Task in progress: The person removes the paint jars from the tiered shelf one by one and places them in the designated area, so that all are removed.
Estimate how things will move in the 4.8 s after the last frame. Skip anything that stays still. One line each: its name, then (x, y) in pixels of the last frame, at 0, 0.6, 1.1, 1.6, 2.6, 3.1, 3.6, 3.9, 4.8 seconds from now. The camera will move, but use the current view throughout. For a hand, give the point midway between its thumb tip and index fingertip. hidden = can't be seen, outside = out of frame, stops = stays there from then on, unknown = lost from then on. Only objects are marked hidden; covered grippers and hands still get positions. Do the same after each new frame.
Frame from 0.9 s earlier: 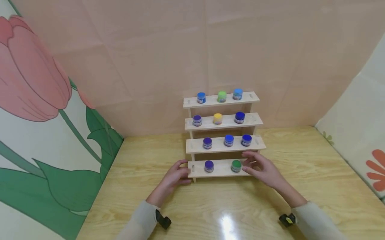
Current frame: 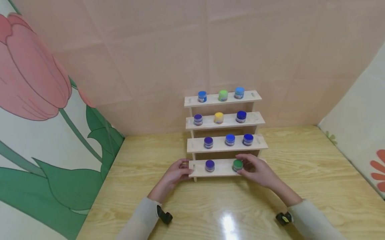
dark green paint jar: (238, 165) (238, 165) (247, 164) (263, 163) (282, 149) (280, 146) stops
right hand: (245, 165) (245, 166) (253, 165) (271, 162) (290, 148) (287, 145) (286, 145) (288, 142) (268, 152)

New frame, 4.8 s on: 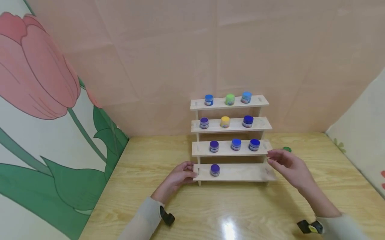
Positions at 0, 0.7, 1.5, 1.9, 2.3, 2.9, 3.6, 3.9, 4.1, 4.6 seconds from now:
purple paint jar: (215, 170) (215, 170) (215, 170) (215, 170) (215, 170) (217, 170) (241, 168) (255, 167) (267, 166) (292, 162)
right hand: (275, 157) (246, 166) (228, 169) (223, 170) (222, 170) (223, 170) (248, 167) (262, 166) (275, 165) (301, 162)

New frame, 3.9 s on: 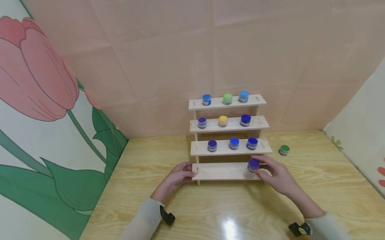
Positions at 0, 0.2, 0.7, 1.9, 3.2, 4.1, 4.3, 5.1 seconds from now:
purple paint jar: (253, 165) (265, 164) (290, 160) (296, 152) stops
right hand: (260, 165) (272, 163) (298, 160) (303, 150) (305, 137) (278, 140) (274, 141) (262, 140)

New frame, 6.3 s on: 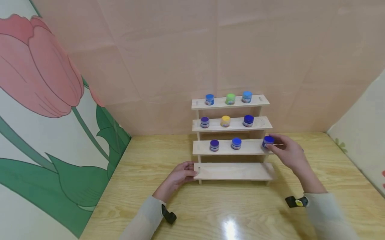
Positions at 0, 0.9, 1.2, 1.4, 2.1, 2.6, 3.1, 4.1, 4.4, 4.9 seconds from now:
dark blue paint jar: (268, 142) (305, 146) (312, 149) (315, 150) (312, 153) (309, 151) stops
right hand: (275, 140) (312, 144) (319, 146) (321, 147) (319, 150) (316, 150) (319, 138) (280, 139) (270, 139) (257, 139)

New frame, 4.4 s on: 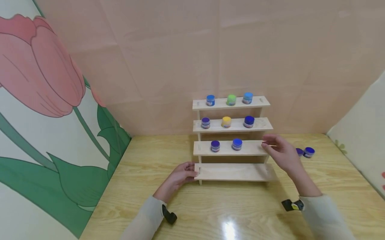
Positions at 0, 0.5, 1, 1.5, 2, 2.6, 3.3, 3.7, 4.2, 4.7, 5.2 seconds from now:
bright blue paint jar: (236, 144) (236, 144) (236, 144) (237, 144) (237, 144) (253, 146) (280, 146) (292, 150) (295, 155) (294, 159) (291, 162)
right hand: (270, 140) (257, 140) (250, 141) (246, 142) (244, 143) (258, 144) (286, 144) (298, 148) (300, 153) (299, 156) (297, 159)

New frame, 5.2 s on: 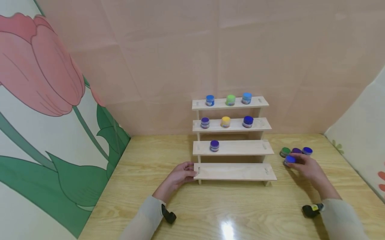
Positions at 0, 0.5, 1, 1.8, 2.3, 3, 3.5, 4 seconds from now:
right hand: (296, 159) (296, 156) (286, 144) (254, 144) (241, 144) (228, 143) (223, 144) (221, 144)

